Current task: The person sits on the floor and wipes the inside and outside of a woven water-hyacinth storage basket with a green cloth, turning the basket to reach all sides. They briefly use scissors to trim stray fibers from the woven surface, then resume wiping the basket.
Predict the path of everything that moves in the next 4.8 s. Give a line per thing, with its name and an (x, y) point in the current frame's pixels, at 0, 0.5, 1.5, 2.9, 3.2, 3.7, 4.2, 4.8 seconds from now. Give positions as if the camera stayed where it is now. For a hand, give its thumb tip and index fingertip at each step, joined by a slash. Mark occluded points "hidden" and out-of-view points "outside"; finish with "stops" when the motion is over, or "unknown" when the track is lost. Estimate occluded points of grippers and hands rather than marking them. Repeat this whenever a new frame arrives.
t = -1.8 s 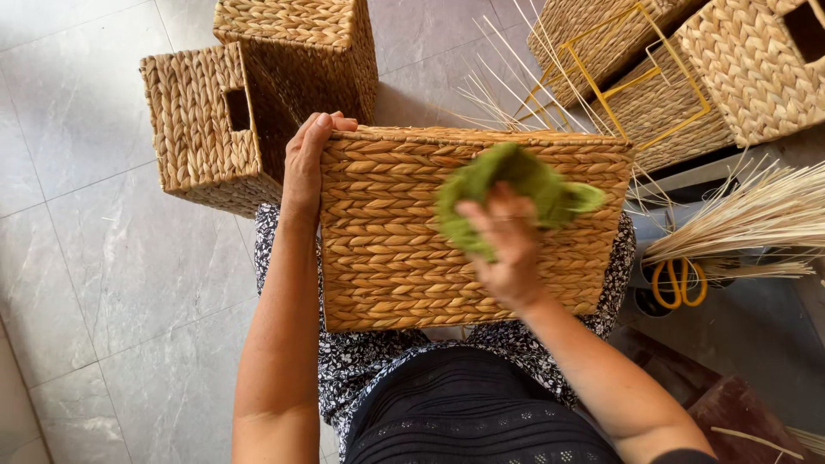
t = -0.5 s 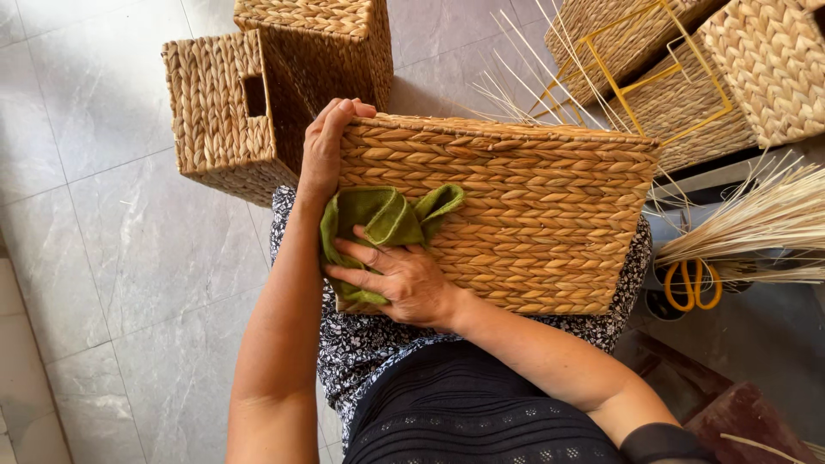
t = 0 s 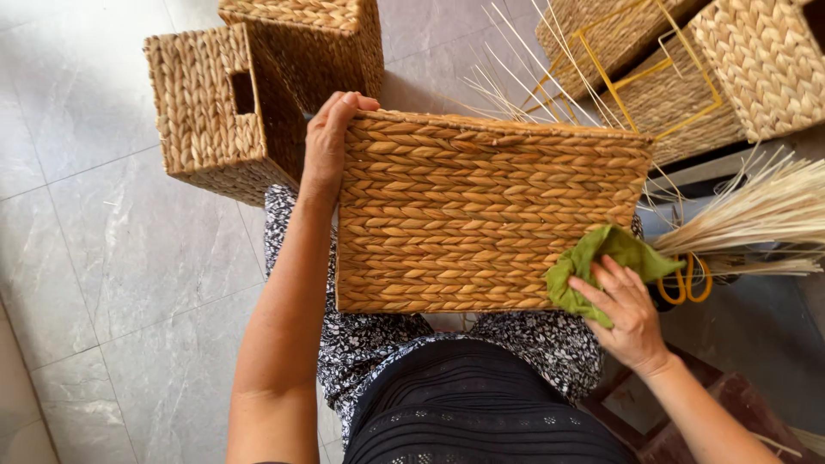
green cloth: (603, 268) (387, 260) (403, 162) (605, 149) (556, 154) (457, 158) (574, 168) (484, 182)
left hand: (349, 97)/(372, 109) (350, 104)/(374, 115) (334, 104)/(355, 110) (336, 110)/(364, 121) (337, 109)/(364, 120) (325, 113)/(354, 122) (330, 109)/(360, 120) (330, 117)/(357, 124)
right hand: (582, 313)/(573, 280) (376, 324)/(332, 318) (354, 229)/(323, 180) (576, 161)/(590, 133) (499, 165)/(512, 130) (428, 194)/(408, 171) (515, 180)/(517, 151) (442, 227)/(432, 204)

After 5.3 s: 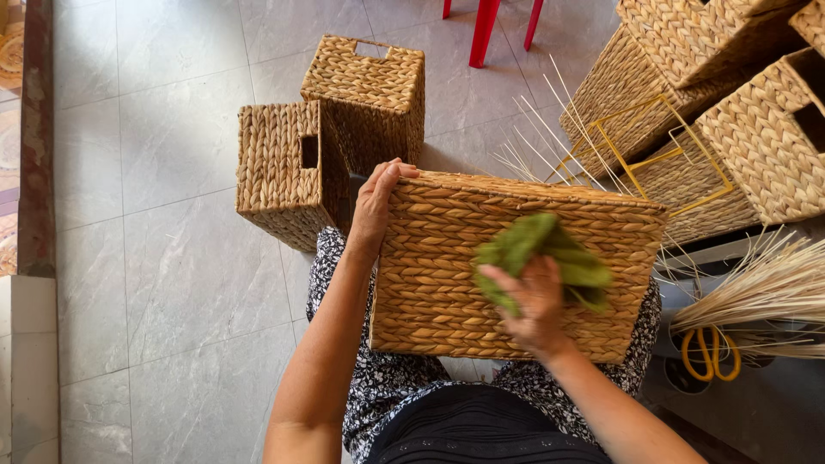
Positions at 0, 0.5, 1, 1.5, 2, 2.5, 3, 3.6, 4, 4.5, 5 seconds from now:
rectangular woven storage basket: (513, 266) (510, 268) (514, 268) (511, 267) (512, 266) (510, 267) (515, 267) (517, 272) (539, 258) (513, 277) (507, 284)
green cloth: (541, 262) (501, 275) (513, 301) (494, 312) (508, 288) (529, 244) (668, 226) (699, 282) (711, 299) (667, 313) (682, 290)
left hand: (392, 169)/(413, 179) (385, 170)/(405, 180) (390, 165)/(411, 175) (386, 171)/(403, 179) (390, 169)/(407, 176) (386, 170)/(405, 177) (387, 175)/(406, 180) (360, 177)/(395, 189) (342, 159)/(364, 197) (400, 264)/(391, 283) (364, 282)/(342, 227)
right hand: (490, 285)/(484, 268) (463, 317)/(453, 294) (464, 337)/(451, 319) (468, 356)/(455, 339) (460, 311)/(451, 288) (507, 263)/(495, 246) (675, 212)/(675, 206) (710, 287)/(714, 265) (735, 296)/(727, 264) (659, 300)/(669, 265) (699, 288)/(687, 278)

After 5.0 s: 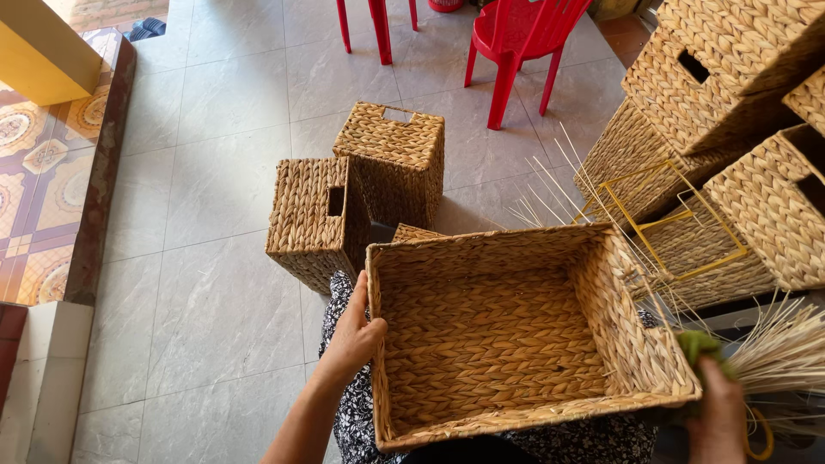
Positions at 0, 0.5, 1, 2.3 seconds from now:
rectangular woven storage basket: (516, 335) (527, 311) (525, 321) (526, 301)
green cloth: (699, 353) (433, 377) (584, 399) (427, 349)
left hand: (376, 325)/(360, 272) (390, 277)/(385, 226) (399, 300)/(403, 245) (407, 278)/(402, 228)
right hand: (715, 351)/(703, 340) (438, 387)/(421, 354) (580, 391)/(575, 382) (415, 356)/(406, 337)

